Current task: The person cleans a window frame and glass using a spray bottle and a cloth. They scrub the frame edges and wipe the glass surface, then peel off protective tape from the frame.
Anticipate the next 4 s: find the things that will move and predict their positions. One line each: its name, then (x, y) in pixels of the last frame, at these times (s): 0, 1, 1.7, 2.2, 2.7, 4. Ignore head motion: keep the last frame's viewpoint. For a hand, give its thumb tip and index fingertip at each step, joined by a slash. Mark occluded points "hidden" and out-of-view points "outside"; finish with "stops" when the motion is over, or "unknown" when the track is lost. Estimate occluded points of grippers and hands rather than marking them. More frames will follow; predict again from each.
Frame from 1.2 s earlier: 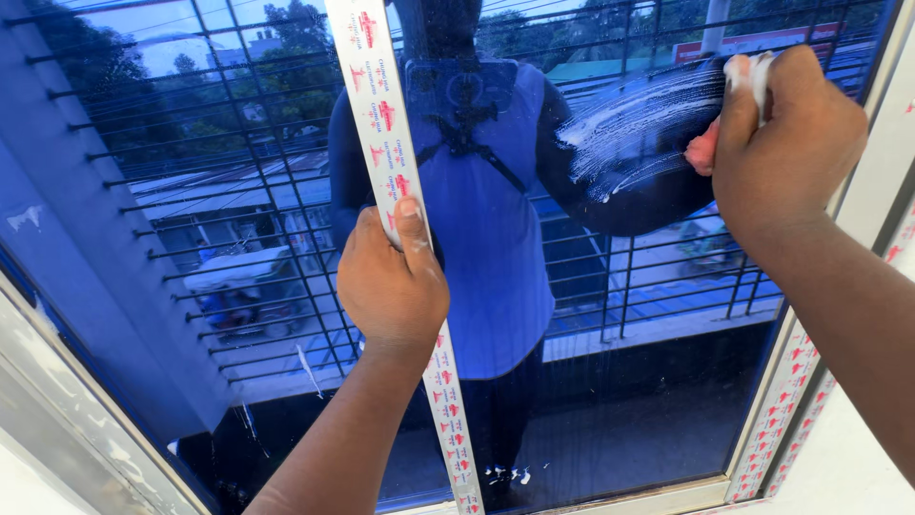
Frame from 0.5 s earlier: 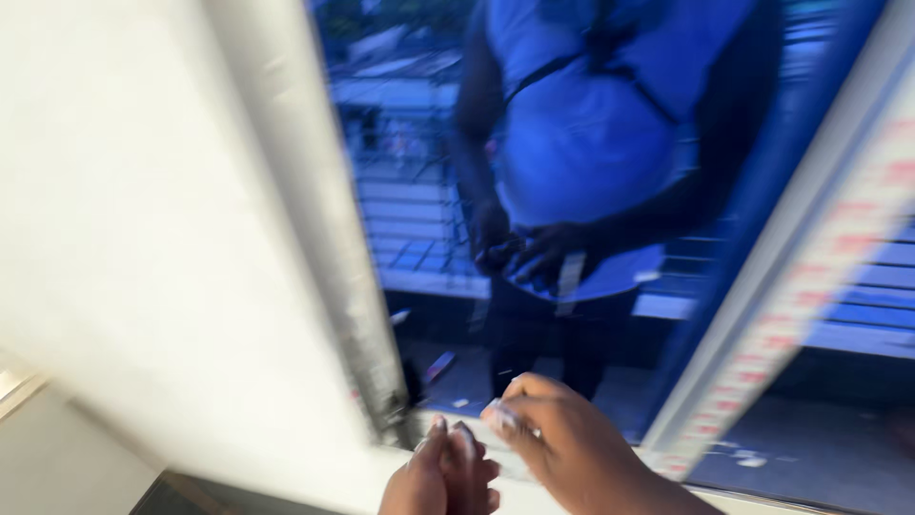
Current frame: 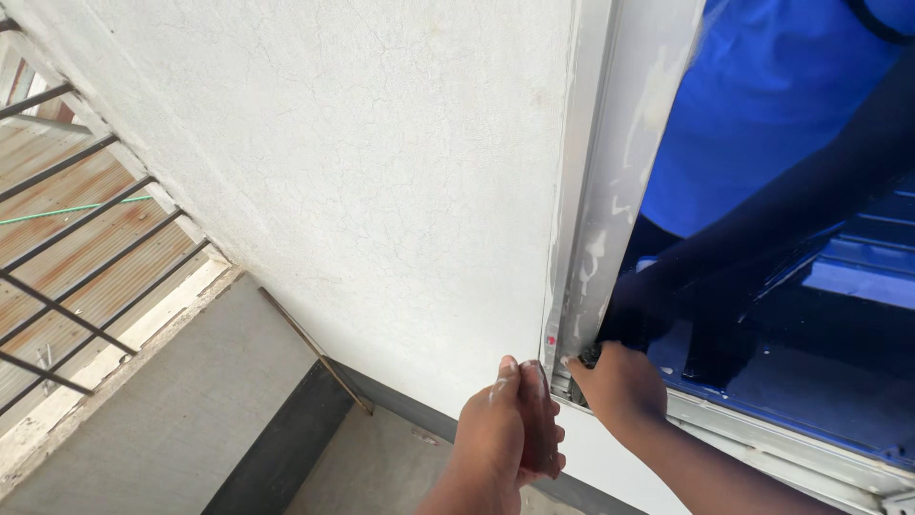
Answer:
red sponge cloth: (536, 422) (905, 433) outside outside outside outside
black spray bottle: (583, 372) outside hidden hidden hidden hidden
left hand: (505, 362)/(547, 394) outside outside unknown
right hand: (565, 363)/(597, 369) outside unknown

